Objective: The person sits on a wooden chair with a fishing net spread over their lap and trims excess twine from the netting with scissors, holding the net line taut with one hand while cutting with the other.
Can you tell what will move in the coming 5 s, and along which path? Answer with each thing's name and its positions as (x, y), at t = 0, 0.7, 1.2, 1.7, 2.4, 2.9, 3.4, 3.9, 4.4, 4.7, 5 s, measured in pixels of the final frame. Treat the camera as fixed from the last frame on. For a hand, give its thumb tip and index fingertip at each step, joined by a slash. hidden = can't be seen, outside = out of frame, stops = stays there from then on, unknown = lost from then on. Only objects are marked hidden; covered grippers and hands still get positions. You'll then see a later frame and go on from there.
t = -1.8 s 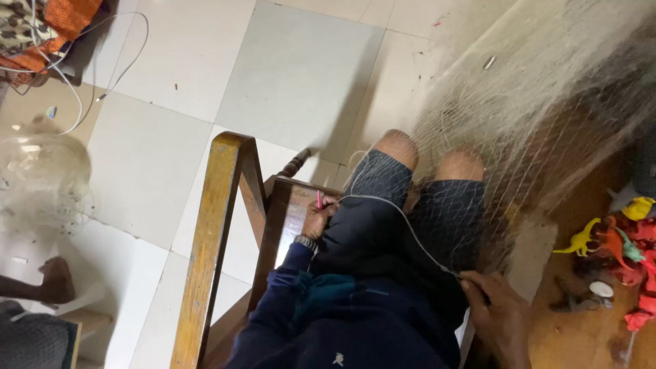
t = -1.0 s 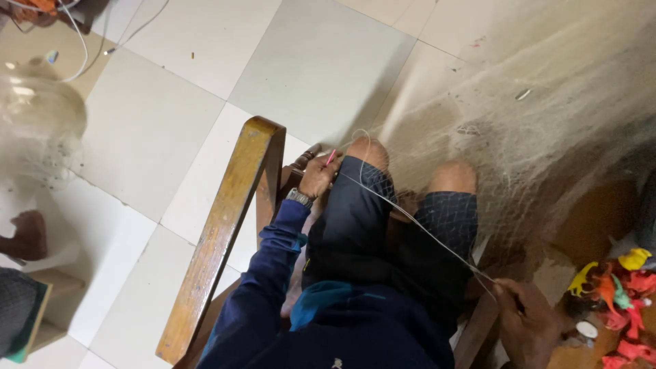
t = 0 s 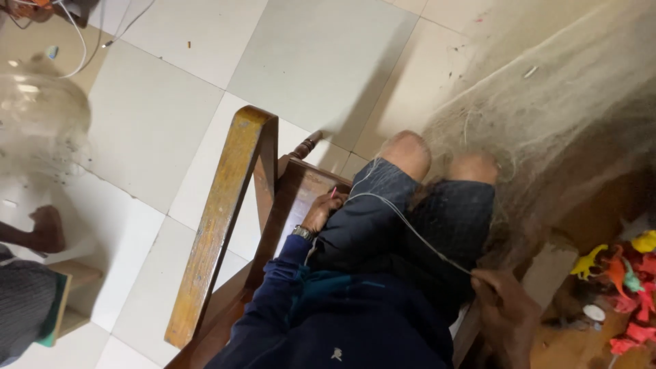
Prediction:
pink netting needle: (333, 194) (343, 218) (317, 207) (382, 220) (442, 259) (433, 265) (433, 272) (434, 268) (358, 210) (295, 191) (297, 183)
translucent fishing net with edge line: (518, 128) (528, 142) (508, 139) (498, 126) (513, 124) (521, 120) (516, 127) (507, 127) (512, 132) (483, 132) (480, 146)
left hand: (338, 204)/(346, 202) (340, 219)/(344, 219) (325, 216)/(327, 216) (374, 228)/(391, 219) (433, 262)/(462, 250) (432, 268)/(461, 256) (439, 273)/(451, 272) (438, 268)/(447, 270) (373, 211)/(382, 208) (290, 207)/(296, 187) (295, 198)/(296, 179)
right hand: (476, 280)/(478, 271) (456, 281)/(455, 272) (444, 257)/(443, 246) (445, 260)/(454, 251) (486, 295)/(495, 279) (488, 228)/(479, 220) (501, 248)/(496, 244) (488, 248)/(484, 261) (498, 253)/(493, 271) (479, 257)/(476, 260) (481, 261)/(478, 265)

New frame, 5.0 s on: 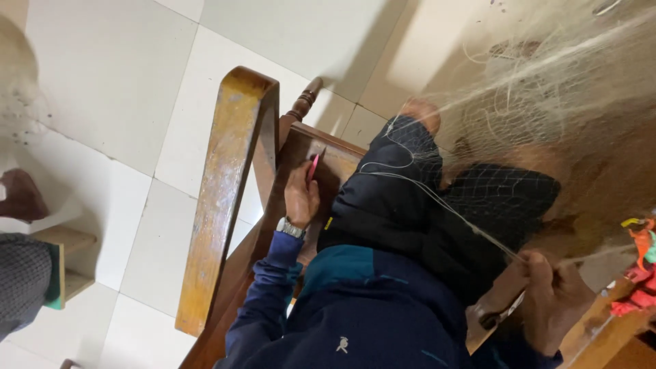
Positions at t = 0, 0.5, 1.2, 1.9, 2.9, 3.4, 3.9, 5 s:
pink netting needle: (313, 168) (314, 208) stops
translucent fishing net with edge line: (543, 118) (568, 105) (606, 91) (613, 102) (602, 94) (609, 95) (580, 104) (567, 87)
left hand: (312, 185)/(310, 163) (369, 203)/(372, 198) (487, 205)/(518, 183) (481, 209)/(485, 214) (462, 191)/(465, 196) (464, 195)/(467, 200) (451, 193)/(456, 197) (446, 191)/(452, 196)
right hand: (538, 257)/(533, 259) (533, 256)/(530, 256) (535, 254)/(525, 264) (547, 267)/(539, 278) outside outside (601, 301)/(606, 301) (517, 341)/(530, 324)

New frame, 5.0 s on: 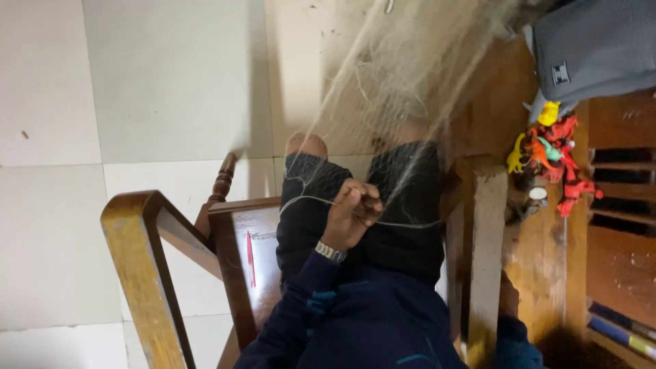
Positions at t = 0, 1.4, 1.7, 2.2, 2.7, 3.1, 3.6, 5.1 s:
black-handled scissors: hidden (453, 229) (429, 234) (431, 187) (548, 233) (559, 232) (553, 217) (503, 193)
translucent fishing net with edge line: (400, 77) (406, 93) (411, 93) (410, 81) (414, 84) (411, 87) (413, 79) (419, 84)
left hand: (353, 191)/(360, 193) (367, 187)/(374, 186) (366, 185)/(372, 186) (358, 183)/(363, 185) (346, 171)/(355, 176) (349, 181)/(356, 184) (361, 190)/(368, 192) (381, 203)/(387, 208)
right hand: (496, 297)/(499, 276) (428, 262)/(429, 224) (419, 270)/(415, 235) (404, 222)/(410, 176) (500, 261)/(511, 222) (511, 257)/(528, 218) (504, 232)/(526, 206) (465, 219)/(478, 189)

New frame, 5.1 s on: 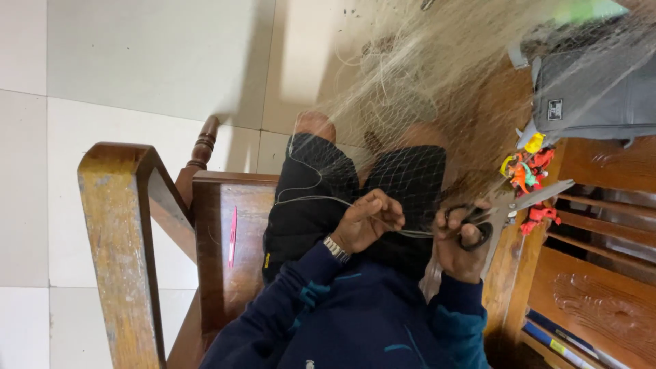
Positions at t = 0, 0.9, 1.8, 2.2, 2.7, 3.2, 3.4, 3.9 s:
black-handled scissors: (507, 208) (507, 206) (512, 206) (512, 204) (505, 199) (507, 202) (526, 214) (454, 257)
translucent fishing net with edge line: (441, 87) (440, 85) (435, 85) (434, 86) (434, 89) (433, 92) (430, 93) (427, 99)
left hand: (379, 201)/(383, 207) (396, 201)/(398, 183) (399, 198)/(405, 197) (403, 200)/(411, 180) (409, 188)/(418, 179) (414, 208)/(415, 207) (411, 205)/(414, 204) (406, 203)/(408, 205)
right hand: (467, 228)/(482, 202) (474, 224)/(483, 200) (486, 223)/(490, 200) (487, 221)/(492, 197) (475, 217)/(482, 194) (480, 219)/(486, 198) (492, 230)/(500, 206) (453, 304)/(431, 263)

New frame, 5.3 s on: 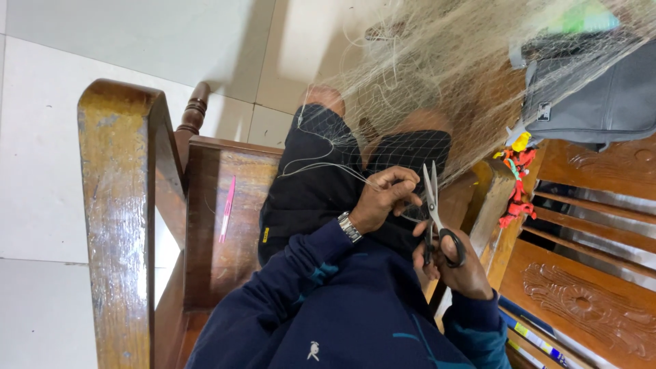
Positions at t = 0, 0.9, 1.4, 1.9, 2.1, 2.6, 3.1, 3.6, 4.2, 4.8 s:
black-handled scissors: (434, 217) (433, 216) (436, 223) (432, 226) (429, 219) (429, 206) (433, 209) (436, 230) (457, 205) (488, 225)
left hand: (411, 184)/(414, 183) (410, 185)/(412, 185) (411, 183)/(413, 182) (415, 186)/(416, 184) (415, 185)/(416, 185) (414, 185)/(415, 184) (415, 188)/(416, 185) (413, 192)/(413, 189) (404, 191)/(406, 189) (398, 188)/(401, 186)
right hand: (451, 239)/(420, 231) (443, 241)/(419, 230) (453, 249)/(419, 238) (464, 254)/(415, 248) (465, 239)/(411, 233) (465, 223)/(413, 219) (464, 231)/(415, 224) (461, 263)/(414, 247) (433, 233)/(436, 190) (454, 243)/(466, 213)

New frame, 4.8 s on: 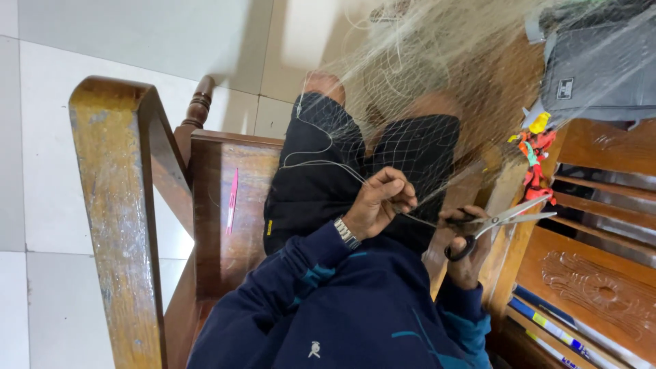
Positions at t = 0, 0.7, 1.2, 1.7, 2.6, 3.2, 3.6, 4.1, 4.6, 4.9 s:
black-handled scissors: (492, 222) (498, 212) (478, 230) (467, 224) (461, 206) (459, 203) (456, 196) (477, 200) (481, 227) (477, 225)
left hand: (398, 184)/(401, 182) (401, 189)/(402, 186) (399, 188)/(399, 185) (394, 186)/(394, 184) (397, 187)/(396, 186) (397, 190)/(396, 188) (398, 191)/(397, 188) (394, 187)/(392, 187) (383, 183)/(384, 184) (384, 185)/(384, 186)
right hand: (455, 241)/(470, 209) (458, 229)/(476, 202) (477, 270)/(456, 242) (470, 263)/(450, 240) (466, 246)/(463, 230) (456, 245)/(455, 217) (457, 238)/(454, 193) (465, 243)/(460, 205) (479, 265)/(459, 236) (475, 272)/(460, 235)

